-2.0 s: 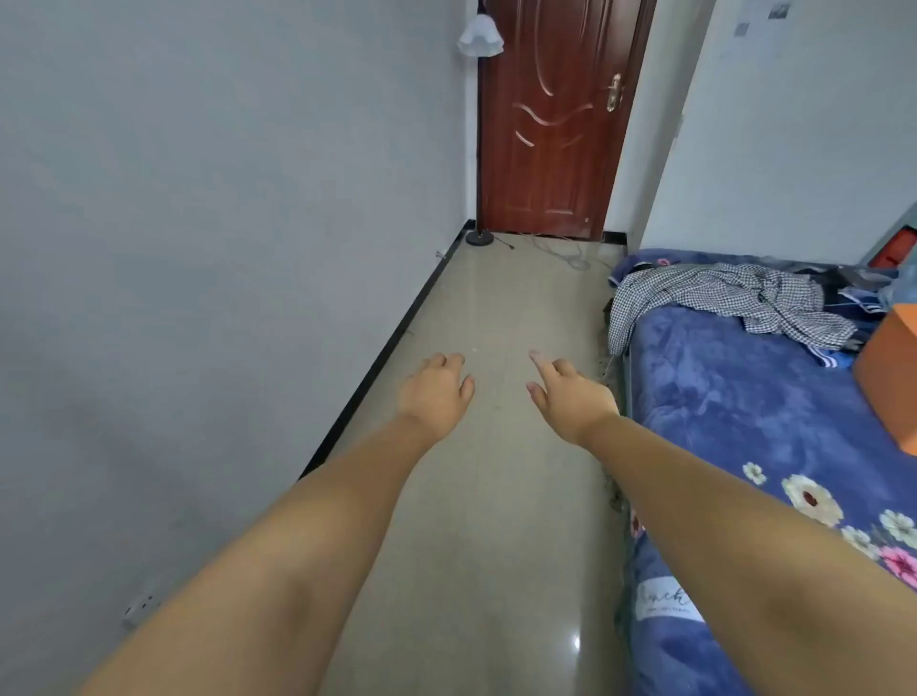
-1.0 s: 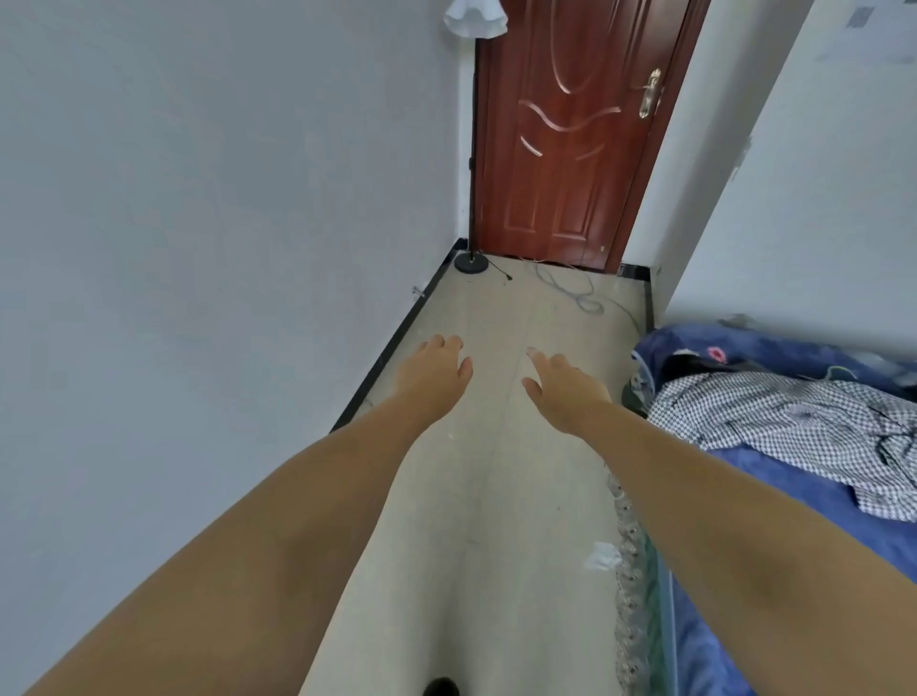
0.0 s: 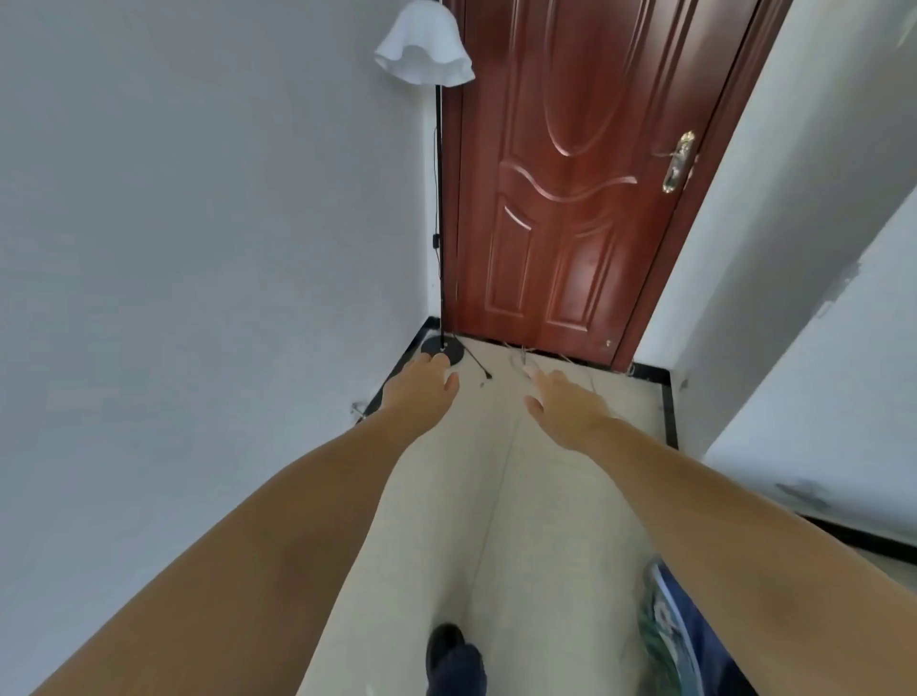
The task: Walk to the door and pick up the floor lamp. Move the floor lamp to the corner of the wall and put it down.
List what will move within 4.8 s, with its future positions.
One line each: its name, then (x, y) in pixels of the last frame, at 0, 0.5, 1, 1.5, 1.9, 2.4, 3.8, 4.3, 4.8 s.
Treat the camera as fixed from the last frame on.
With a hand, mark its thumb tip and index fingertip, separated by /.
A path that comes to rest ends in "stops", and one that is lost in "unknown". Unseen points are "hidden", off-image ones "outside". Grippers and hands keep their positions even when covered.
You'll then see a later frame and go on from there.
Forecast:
black floor lamp with white shade: (438, 194) (438, 194) (438, 194) (438, 194) (438, 194) (435, 213) (415, 165) (407, 177) (397, 262)
black lamp power cord: (437, 258) (437, 258) (437, 258) (437, 258) (437, 258) (443, 250) (440, 231) (441, 264) (438, 378)
left hand: (452, 371)/(445, 364) (499, 241)/(493, 250) (474, 205)/(468, 213) (458, 185)/(453, 196) (446, 231)/(426, 233) (440, 222)/(441, 229) (422, 164)/(435, 160) (405, 182)/(428, 176) (379, 264)/(420, 260)
right hand: (529, 394)/(527, 369) (554, 266)/(556, 258) (517, 211)/(515, 208) (485, 200)/(485, 196) (470, 259)/(468, 257) (454, 289)/(448, 282) (426, 227)/(434, 222) (423, 255)/(437, 247) (417, 362)/(423, 354)

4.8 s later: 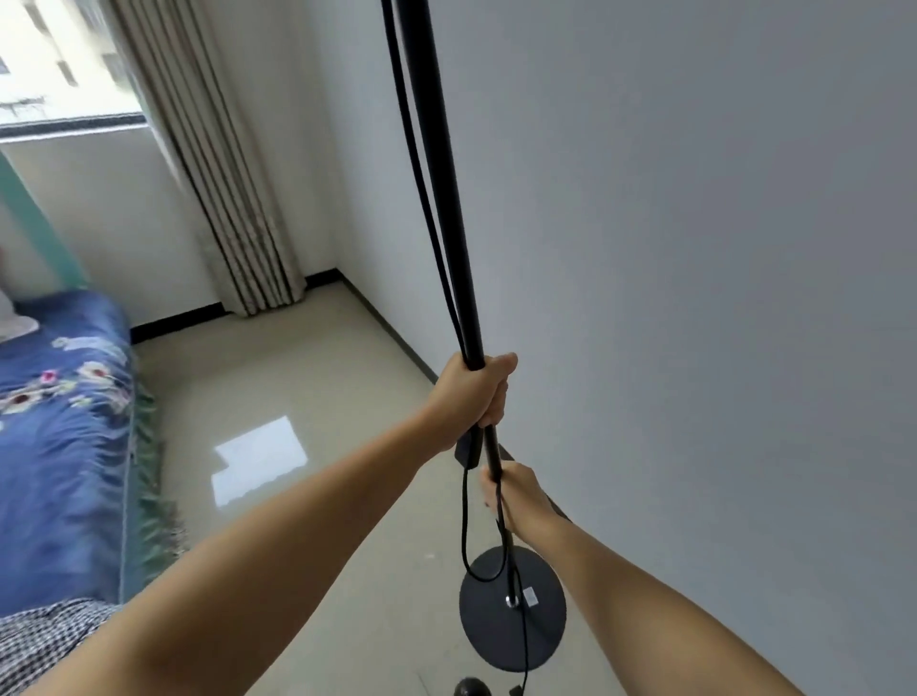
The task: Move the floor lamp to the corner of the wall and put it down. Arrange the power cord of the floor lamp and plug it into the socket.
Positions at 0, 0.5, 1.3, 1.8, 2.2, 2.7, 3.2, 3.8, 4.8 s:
black floor lamp with white shade: (471, 352) (298, 213) (223, 131) (231, 129) (243, 131) (285, 175) (292, 189) (291, 197) (291, 197)
black lamp power cord: (464, 517) (338, 372) (264, 246) (251, 214) (254, 195) (287, 214) (304, 231) (320, 237) (343, 223)
left hand: (514, 365)/(484, 390) (333, 241)/(315, 247) (250, 154)/(235, 153) (251, 146)/(238, 145) (265, 156)/(254, 155) (293, 180)/(284, 182) (303, 185)/(292, 187) (308, 215)/(309, 213) (340, 217)/(338, 225)
right hand: (487, 489)/(494, 499) (345, 337)/(351, 335) (265, 217)/(267, 212) (258, 198)/(258, 193) unknown

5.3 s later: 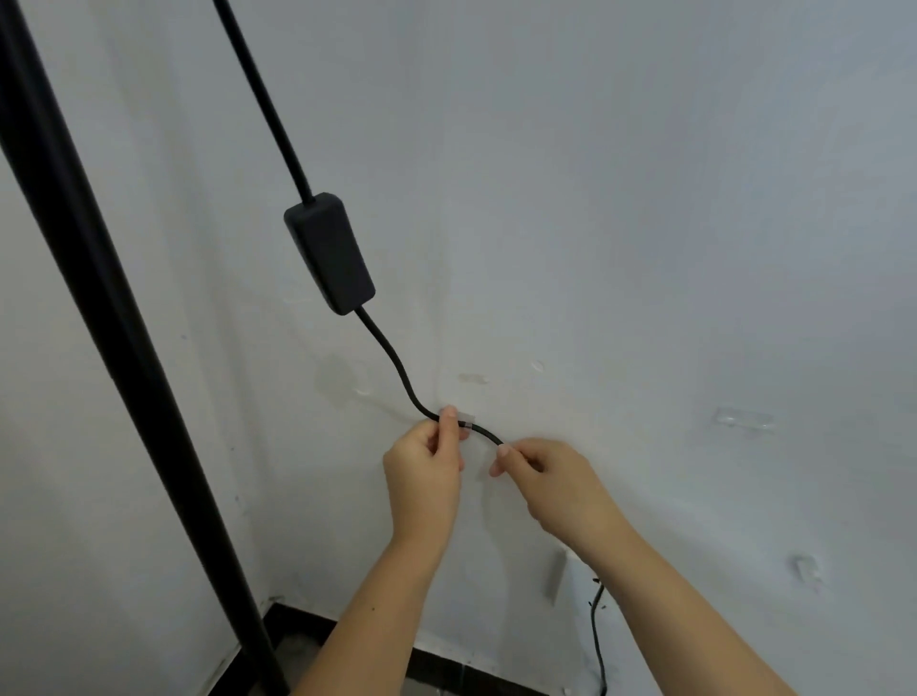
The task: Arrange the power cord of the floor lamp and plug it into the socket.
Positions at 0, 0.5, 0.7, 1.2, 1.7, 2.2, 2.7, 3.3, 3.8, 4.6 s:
black lamp power cord: (473, 428) (592, 430) (606, 426) (636, 424) (639, 426) (645, 422) (629, 416) (642, 414) stops
left hand: (446, 405)/(468, 447) (451, 409)/(478, 435) (454, 408)/(482, 434) (449, 412)/(480, 437) (454, 418)/(483, 441) (458, 418)/(486, 440) (458, 421)/(488, 445) (459, 422)/(490, 449) (462, 419)/(492, 450) (465, 404)/(491, 444)
right hand: (502, 442)/(491, 478) (789, 449)/(781, 474) (804, 420)/(784, 444) (857, 539)/(835, 567) (796, 600)/(768, 607) (757, 603)/(728, 615) outside (625, 673)/(622, 676) (623, 672)/(621, 688) (622, 677)/(612, 682)

